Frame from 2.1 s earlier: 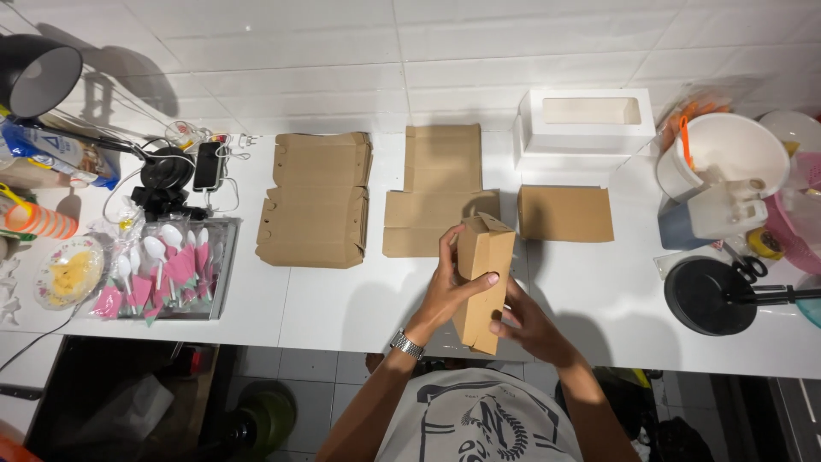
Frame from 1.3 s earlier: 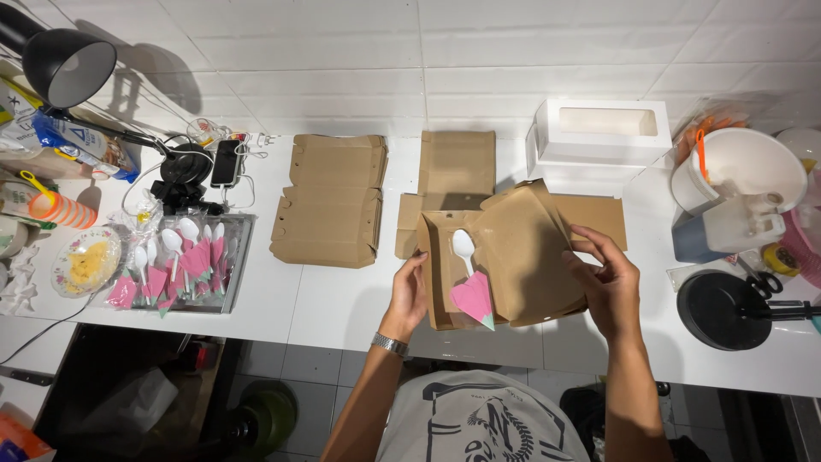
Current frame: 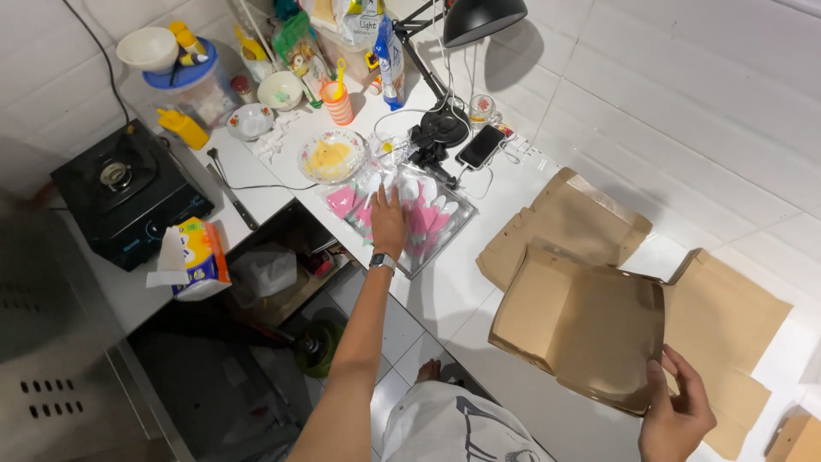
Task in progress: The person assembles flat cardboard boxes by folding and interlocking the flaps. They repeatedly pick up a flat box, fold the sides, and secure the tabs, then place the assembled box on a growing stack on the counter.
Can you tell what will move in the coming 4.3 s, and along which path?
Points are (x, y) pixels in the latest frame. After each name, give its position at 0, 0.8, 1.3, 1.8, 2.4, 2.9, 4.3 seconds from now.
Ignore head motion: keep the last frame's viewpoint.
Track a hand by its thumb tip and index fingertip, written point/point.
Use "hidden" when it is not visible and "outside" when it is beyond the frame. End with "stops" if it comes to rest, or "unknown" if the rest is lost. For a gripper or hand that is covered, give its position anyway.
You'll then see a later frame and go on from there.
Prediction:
brown cardboard food box: (577, 323) (524, 296) (551, 318) (612, 361) (679, 374) (714, 394) (687, 387)
left hand: (403, 204)/(393, 185) (512, 245)/(521, 210) (545, 241)/(543, 224) (643, 345)/(653, 346) (713, 414)/(698, 424) (713, 425)/(687, 426) (720, 438)/(721, 407)
right hand: (656, 365)/(670, 348) (592, 324)/(594, 309) (622, 364)/(656, 349) (646, 385)/(664, 364) (748, 445)/(749, 449) outside outside/(783, 458)

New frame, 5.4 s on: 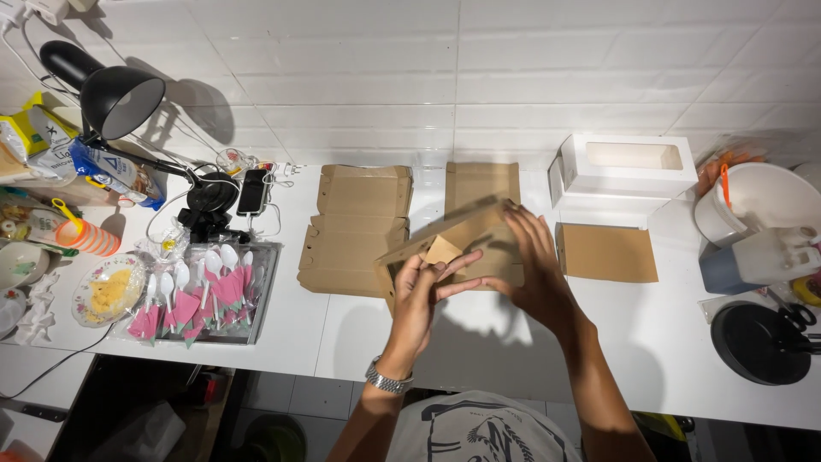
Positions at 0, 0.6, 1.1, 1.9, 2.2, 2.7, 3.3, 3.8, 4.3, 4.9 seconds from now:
brown cardboard food box: (449, 244) (458, 287) (440, 288) (435, 275) (428, 285) (404, 281) (409, 268) (428, 268) (436, 260) (453, 270)
left hand: (443, 266)/(448, 259) (396, 246)/(341, 229) (342, 246)/(358, 262) (452, 251)/(470, 253) (461, 272)/(470, 266) (458, 262)/(464, 262) (443, 255)/(446, 244) (482, 274)/(460, 240) (475, 261)/(473, 273) (386, 225)/(397, 228)
right hand: (479, 280)/(502, 213) (526, 247)/(524, 247) (493, 277)/(504, 242) (463, 281)/(471, 249) (475, 280)/(480, 260) (470, 271)/(470, 273) (460, 281)/(468, 252) (491, 262)/(490, 265) (492, 258)/(492, 263) (499, 288)/(512, 240)

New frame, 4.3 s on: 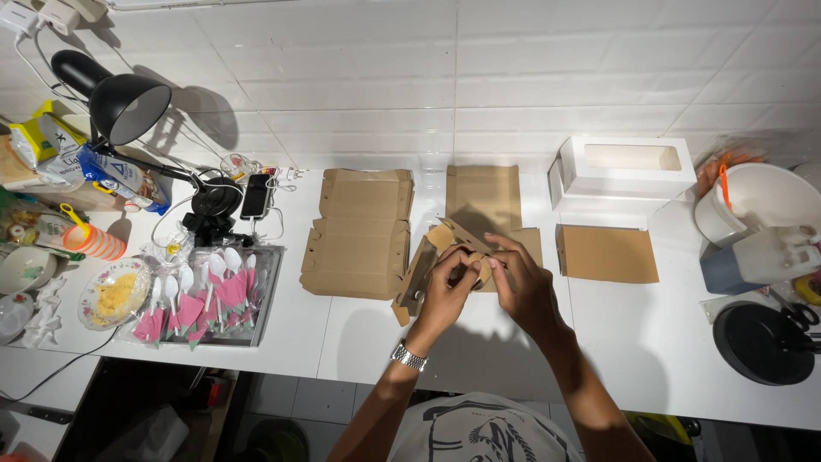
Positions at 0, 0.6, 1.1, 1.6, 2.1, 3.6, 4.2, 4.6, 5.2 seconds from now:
brown cardboard food box: (439, 263) (455, 273) (457, 309) (455, 276) (447, 290) (451, 267) (394, 330) (398, 282) (364, 230)
left hand: (477, 264)/(475, 276) (389, 229)/(399, 232) (488, 272)/(470, 245) (483, 271)/(471, 253) (466, 275)/(462, 279) (468, 287)/(459, 294) (396, 268)/(388, 275) (331, 274)/(313, 282) (291, 245)/(294, 243)
right hand: (494, 261)/(494, 266) (501, 291)/(513, 243) (495, 270)/(513, 253) (490, 256)/(491, 260) (485, 265)/(484, 273) (492, 272)/(493, 280) (469, 349)/(469, 276) (446, 275)/(439, 289) (410, 226)/(410, 244)

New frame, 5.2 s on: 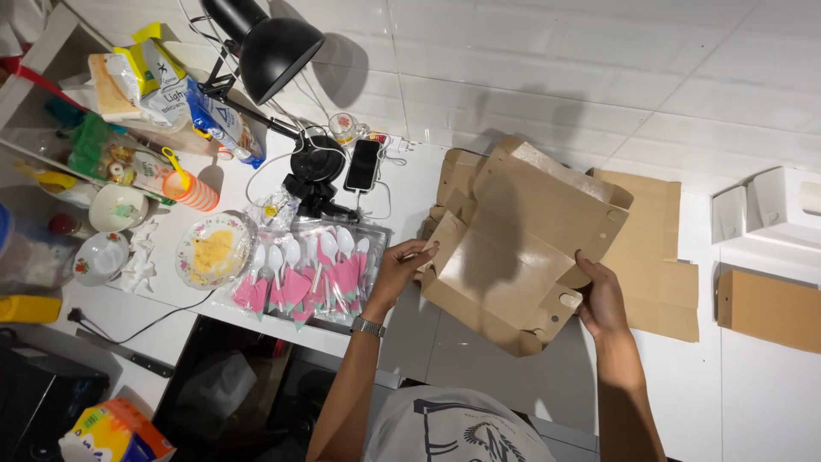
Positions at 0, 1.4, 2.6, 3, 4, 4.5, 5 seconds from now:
brown cardboard food box: (523, 246) (478, 274) (483, 229) stops
left hand: (438, 250)/(436, 245) (430, 247)/(433, 255) (463, 263)/(460, 235) (459, 257)/(456, 232) (486, 188)/(489, 159) (489, 174)/(482, 154) (509, 178)/(502, 162)
right hand: (576, 251)/(572, 270) (534, 266)/(527, 277) (486, 257)/(503, 232) (490, 253)/(508, 237) (502, 182)/(521, 167) (497, 181)/(522, 164) (447, 310)/(452, 305)

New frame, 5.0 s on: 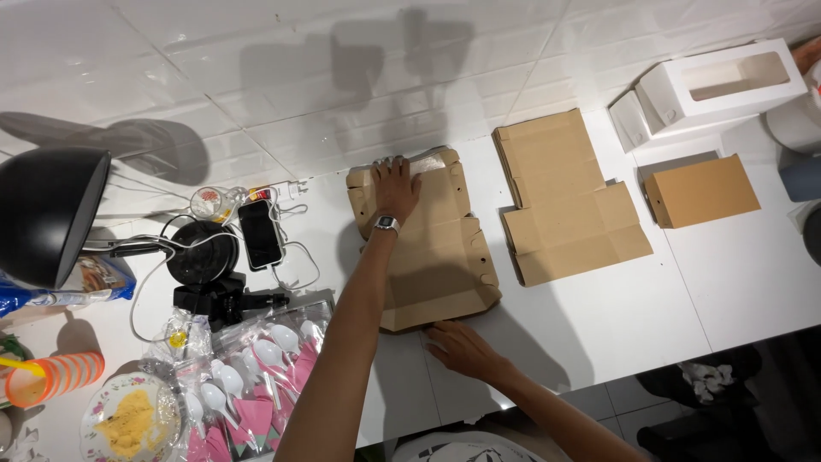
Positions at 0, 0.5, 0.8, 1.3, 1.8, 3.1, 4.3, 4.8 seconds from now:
brown cardboard food box: (703, 193) (703, 193) (703, 193) (703, 193) (707, 212) (654, 303) (530, 361) outside
white spoon and pink napkin packet: hidden hidden hidden hidden hidden (653, 340) (601, 378) (286, 398)
left hand: (419, 175)/(404, 160) (415, 243)/(407, 217) (426, 289)/(405, 258) (428, 297)/(415, 271) (615, 349)/(610, 331) (598, 369)/(569, 315) (564, 432)/(535, 419) outside
right hand: (427, 347)/(428, 338) (428, 289)/(429, 268) (431, 294)/(446, 249) (629, 236)/(610, 229) (692, 247)/(699, 194) outside/(787, 271) (614, 385)/(594, 358) (274, 404)/(264, 359)

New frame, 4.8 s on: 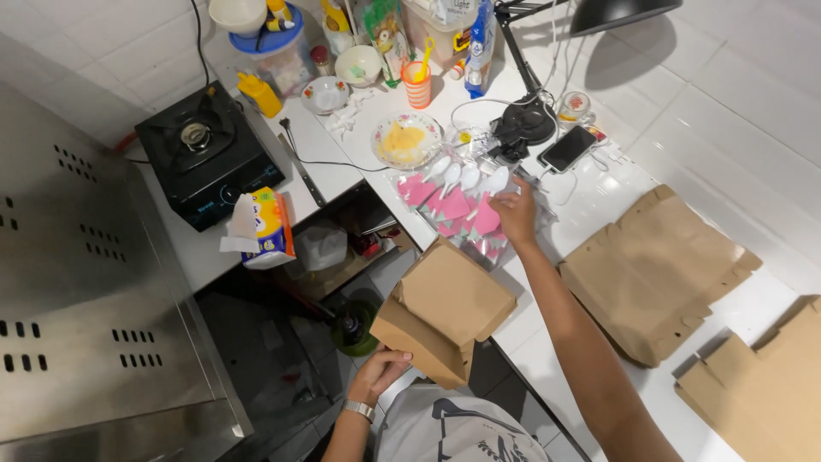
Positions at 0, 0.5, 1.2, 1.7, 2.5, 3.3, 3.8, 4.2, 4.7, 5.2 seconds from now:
brown cardboard food box: (440, 312) (461, 264) (619, 329) (677, 366) (768, 381) (780, 341) (779, 383) (745, 390) (764, 400) (797, 409)
left hand: (412, 355)/(410, 324) (421, 295)/(434, 267) (688, 365)/(695, 344) (751, 419)/(743, 397) outside outside (820, 442)/outside (762, 421)/(764, 391) outside outside
right hand: (489, 197)/(512, 177) (573, 260)/(538, 243) (682, 345)/(686, 345) (786, 425)/(787, 423) outside outside outside outside outside outside

